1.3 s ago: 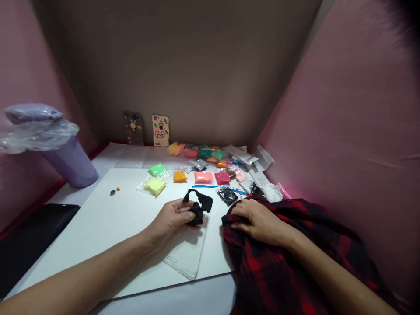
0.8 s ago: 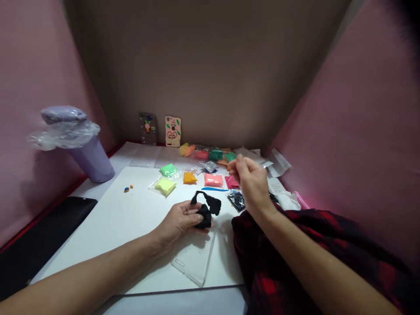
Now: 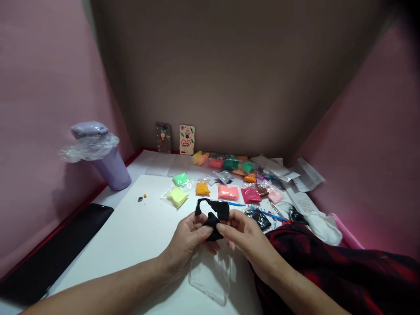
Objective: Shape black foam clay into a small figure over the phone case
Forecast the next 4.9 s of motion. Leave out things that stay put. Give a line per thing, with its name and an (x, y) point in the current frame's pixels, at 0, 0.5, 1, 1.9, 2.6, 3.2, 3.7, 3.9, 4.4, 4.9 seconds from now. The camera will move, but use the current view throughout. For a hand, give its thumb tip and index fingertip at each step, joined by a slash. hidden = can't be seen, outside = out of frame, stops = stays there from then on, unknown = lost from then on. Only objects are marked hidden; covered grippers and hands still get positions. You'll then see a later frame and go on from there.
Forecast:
black foam clay: (214, 220) (214, 221) (215, 224) (210, 232) (214, 234) (215, 234) (214, 238) (214, 237) (214, 238) (213, 241)
clear phone case: (212, 264) (210, 270) (213, 271) (209, 273) (211, 274) (209, 273) (208, 279) (208, 278) (208, 279) (207, 285)
left hand: (215, 226)/(214, 225) (215, 227)/(212, 225) (216, 224)/(216, 229) (211, 224)/(202, 230) (206, 217)/(206, 221) (203, 216)/(207, 226) (208, 220)/(208, 225) (204, 215)/(205, 227) (205, 213)/(205, 227) (208, 216)/(204, 231)
right hand: (217, 223)/(219, 222) (219, 222)/(222, 225) (219, 225)/(219, 225) (214, 238)/(216, 233) (215, 237)/(219, 234) (218, 230)/(211, 224) (216, 235)/(210, 227) (216, 233)/(210, 225) (218, 235)/(210, 223) (215, 239)/(207, 228)

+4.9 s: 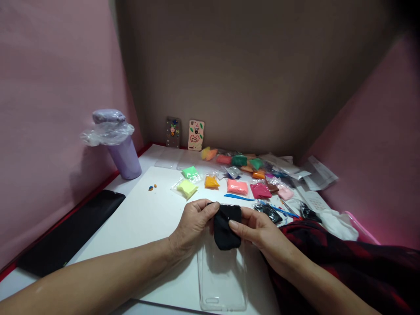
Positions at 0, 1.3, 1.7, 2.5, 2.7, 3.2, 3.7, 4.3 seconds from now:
black foam clay: (226, 227) (226, 227) (226, 228) (228, 226) (229, 227) (229, 226) (229, 224) (236, 238)
clear phone case: (222, 267) (222, 267) (223, 269) (224, 267) (224, 268) (225, 267) (225, 262) (227, 278)
left hand: (221, 202)/(216, 217) (215, 196)/(215, 215) (217, 199)/(213, 215) (215, 201)/(217, 201) (218, 204)/(216, 203) (220, 206)/(217, 203) (216, 199)/(218, 199) (228, 209)/(228, 210)
right hand: (230, 222)/(220, 214) (229, 222)/(221, 213) (229, 224)/(222, 216) (231, 221)/(221, 214) (231, 221)/(221, 216) (231, 219)/(221, 215) (232, 217)/(222, 211) (236, 216)/(237, 218)

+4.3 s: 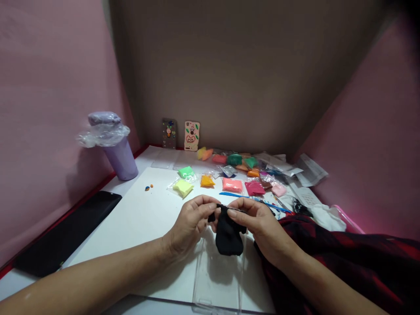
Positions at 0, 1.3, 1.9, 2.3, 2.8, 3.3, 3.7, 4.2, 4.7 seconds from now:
black foam clay: (228, 231) (227, 237) (228, 243) (227, 245) (226, 246) (228, 243) (229, 242) (229, 245) (229, 246)
clear phone case: (219, 269) (214, 271) (213, 272) (210, 273) (209, 273) (211, 271) (213, 272) (214, 274) (215, 276)
left hand: (220, 204)/(221, 205) (224, 214)/(221, 215) (225, 217)/(224, 218) (225, 217)/(222, 219) (225, 222)/(221, 219) (221, 218)/(223, 217) (222, 214)/(220, 209) (223, 215)/(220, 213) (224, 217)/(220, 215)

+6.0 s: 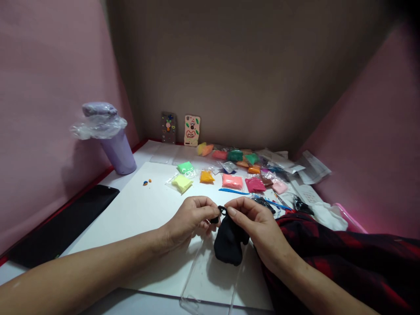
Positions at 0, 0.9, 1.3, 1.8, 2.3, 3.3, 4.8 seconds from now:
black foam clay: (228, 237) (230, 243) (230, 241) (229, 237) (229, 233) (229, 236) (229, 246)
right hand: (227, 207)/(226, 211) (226, 212)/(226, 207) (229, 210)/(227, 206) (230, 213)/(229, 216) (235, 208)/(235, 215) (241, 219)/(230, 221) (233, 217)/(226, 217)

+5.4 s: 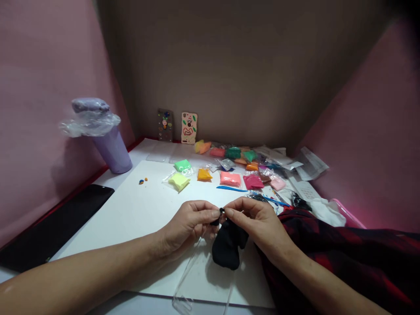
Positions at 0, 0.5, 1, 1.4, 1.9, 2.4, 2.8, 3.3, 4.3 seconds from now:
black foam clay: (226, 242) (227, 242) (227, 241) (228, 240) (228, 236) (228, 236) (228, 237) (229, 237) (224, 230)
left hand: (222, 213)/(221, 218) (225, 212)/(222, 217) (225, 212)/(222, 216) (225, 212)/(221, 217) (220, 209)/(219, 215) (219, 210)/(219, 216) (220, 210)/(219, 214) (221, 210)/(221, 215) (219, 199)/(221, 215)

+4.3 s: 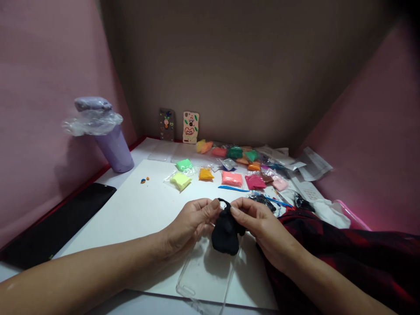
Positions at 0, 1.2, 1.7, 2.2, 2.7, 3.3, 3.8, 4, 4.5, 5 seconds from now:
clear phone case: (210, 262) (218, 267) (219, 266) (220, 268) (221, 268) (221, 268) (220, 269) (218, 266) stops
left hand: (221, 199)/(223, 215) (225, 214)/(222, 219) (227, 214)/(219, 218) (225, 217)/(219, 218) (221, 203)/(219, 217) (223, 211)/(218, 218) (224, 209)/(217, 217) (226, 211)/(220, 219) (226, 217)/(221, 219) (218, 202)/(215, 214)

